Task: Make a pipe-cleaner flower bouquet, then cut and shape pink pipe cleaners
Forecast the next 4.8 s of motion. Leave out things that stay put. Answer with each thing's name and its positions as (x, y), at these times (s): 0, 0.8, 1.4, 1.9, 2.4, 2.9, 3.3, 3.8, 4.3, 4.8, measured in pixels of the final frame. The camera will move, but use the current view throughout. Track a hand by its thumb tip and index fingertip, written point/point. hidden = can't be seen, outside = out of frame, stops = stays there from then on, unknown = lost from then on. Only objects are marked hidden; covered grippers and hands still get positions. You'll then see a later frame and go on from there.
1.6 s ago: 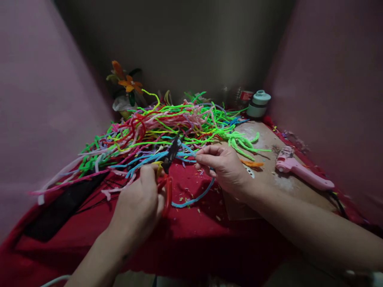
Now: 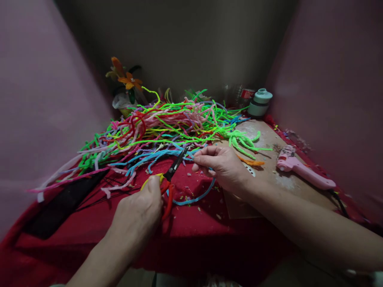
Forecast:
red and yellow handled scissors: (166, 181) (169, 185) (170, 186) (170, 183) (167, 176) (185, 179) stops
single blue pipe cleaner: (209, 188) (210, 188) (210, 189) (211, 188) (214, 168) (218, 156) (222, 148) (229, 146) (224, 154) (197, 157)
left hand: (155, 193)/(156, 192) (152, 197)/(156, 196) (155, 199)/(160, 199) (157, 197)/(161, 194) (155, 185)/(157, 184) (182, 165)/(183, 164) (215, 163)/(213, 173) (214, 175)/(211, 185) (202, 182)/(201, 192) (164, 175)/(163, 185)
right hand: (193, 158)/(195, 160) (193, 161)/(194, 160) (193, 162)/(196, 162) (193, 162)/(196, 164) (209, 136)/(217, 140) (213, 133)/(217, 133) (230, 117)/(233, 116) (248, 106)/(251, 105) (247, 113)/(252, 109) (231, 121)/(238, 120)

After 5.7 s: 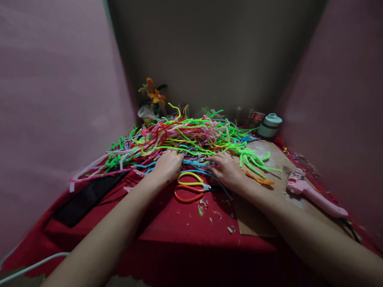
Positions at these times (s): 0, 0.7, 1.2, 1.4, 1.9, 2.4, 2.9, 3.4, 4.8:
bundle of blue pipe cleaners: (193, 167) (191, 166) (191, 165) (191, 165) (187, 169) (185, 167) (182, 169) stops
left hand: (181, 163)/(181, 162) (184, 157)/(184, 160) (184, 158)/(184, 162) (180, 156)/(181, 161) (178, 160)/(173, 164) (173, 163)/(166, 171) (165, 159)/(166, 163) (164, 138)/(170, 138) (186, 128)/(181, 128)
right hand: (209, 166)/(205, 162) (206, 160)/(204, 164) (203, 166)/(199, 162) (203, 166)/(199, 165) (207, 164)/(203, 163) (214, 159)/(215, 165) (208, 171)/(209, 170) (211, 163)/(208, 162) (206, 168)/(201, 168)

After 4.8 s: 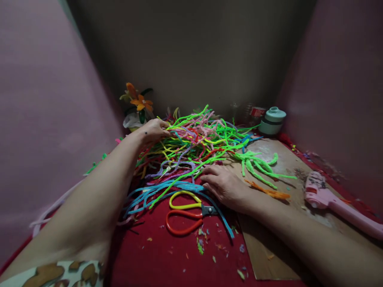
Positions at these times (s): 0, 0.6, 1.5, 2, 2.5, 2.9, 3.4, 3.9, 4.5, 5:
bunch of teal pipe cleaners: hidden hidden hidden hidden hidden hidden hidden hidden (175, 131) (175, 147)
left hand: (177, 136)/(172, 136) (175, 142)/(175, 135) (182, 155)/(181, 160) (173, 138)/(175, 138) (177, 139)/(177, 137) (174, 138)/(175, 138) (174, 143)/(173, 145) (176, 133)/(173, 135) (174, 128)/(173, 132) (174, 146)/(172, 149)
right hand: (204, 185)/(199, 183) (202, 187)/(195, 176) (202, 189)/(196, 179) (202, 192)/(197, 184) (202, 191)/(197, 182) (202, 192)/(196, 182) (202, 191)/(196, 182) (202, 191)/(197, 182) (202, 190)/(197, 181) (196, 156)/(187, 156)

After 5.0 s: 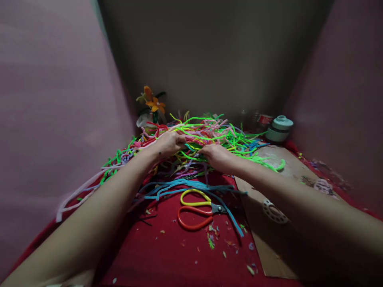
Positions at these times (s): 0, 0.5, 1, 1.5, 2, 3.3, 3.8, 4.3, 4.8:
tangled heap of multicolored pipe cleaners: (191, 141) (190, 140) (190, 139) (190, 138) (190, 138) (187, 142) (187, 144) (184, 150) (187, 147)
bunch of teal pipe cleaners: (188, 147) (192, 145) (192, 145) (192, 145) (190, 147) (175, 133) (179, 137) (168, 137) (205, 141)
left hand: (186, 146)/(183, 148) (184, 143)/(187, 141) (188, 146)/(188, 145) (184, 150)/(186, 153) (184, 147)/(185, 146) (172, 134)/(171, 135) (173, 140)/(174, 141) (177, 140)/(179, 142) (178, 150)/(180, 150)
right hand: (206, 156)/(198, 156) (202, 143)/(197, 142) (198, 147)/(198, 145) (196, 146)/(200, 145) (199, 148)/(194, 147) (187, 150)/(187, 152) (195, 142)/(187, 138) (179, 136)/(174, 129) (227, 140)/(224, 142)

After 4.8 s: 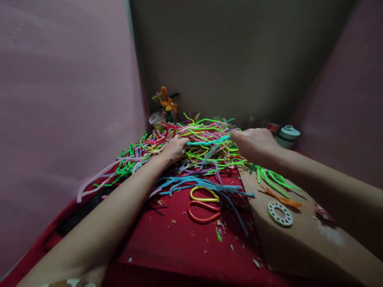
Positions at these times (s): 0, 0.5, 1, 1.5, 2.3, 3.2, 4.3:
bunch of teal pipe cleaners: (218, 142) (250, 139) (220, 154) (210, 166) (204, 175) (205, 188) (205, 188)
left hand: (189, 148)/(191, 149) (206, 153)/(210, 148) (230, 148)/(229, 155) (194, 134)/(196, 143) (161, 127)/(163, 129) (191, 138)/(192, 133) (195, 142)/(192, 130)
right hand: (239, 143)/(236, 145) (253, 152)/(255, 158) (226, 173)/(225, 179) (228, 182)/(222, 189) (233, 183)/(234, 193) (215, 149)/(208, 144) (210, 152)/(208, 152)

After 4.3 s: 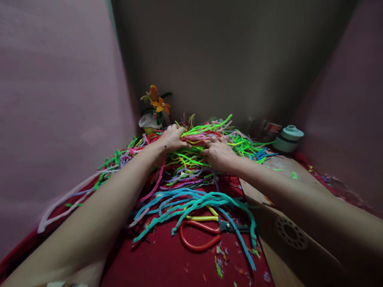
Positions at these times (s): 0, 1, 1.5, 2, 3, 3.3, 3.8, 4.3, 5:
tangled heap of multicolored pipe cleaners: (193, 145) (189, 132) (186, 135) (183, 141) (184, 147) (184, 148) (182, 148) (180, 150) (188, 150)
bunch of hot pink pipe cleaners: (158, 180) (154, 184) (153, 184) (158, 171) (169, 149) (165, 148) (145, 115) (30, 115) (173, 144)
left hand: (189, 147)/(186, 133) (168, 133)/(169, 110) (165, 138)/(164, 120) unknown
right hand: (206, 158)/(204, 157) (215, 134)/(213, 130) (209, 138)/(209, 133) (206, 139)/(210, 134) (201, 147)/(197, 144) (200, 147)/(198, 146) (200, 148)/(197, 146) (202, 148)/(198, 144) (214, 146)/(213, 148)

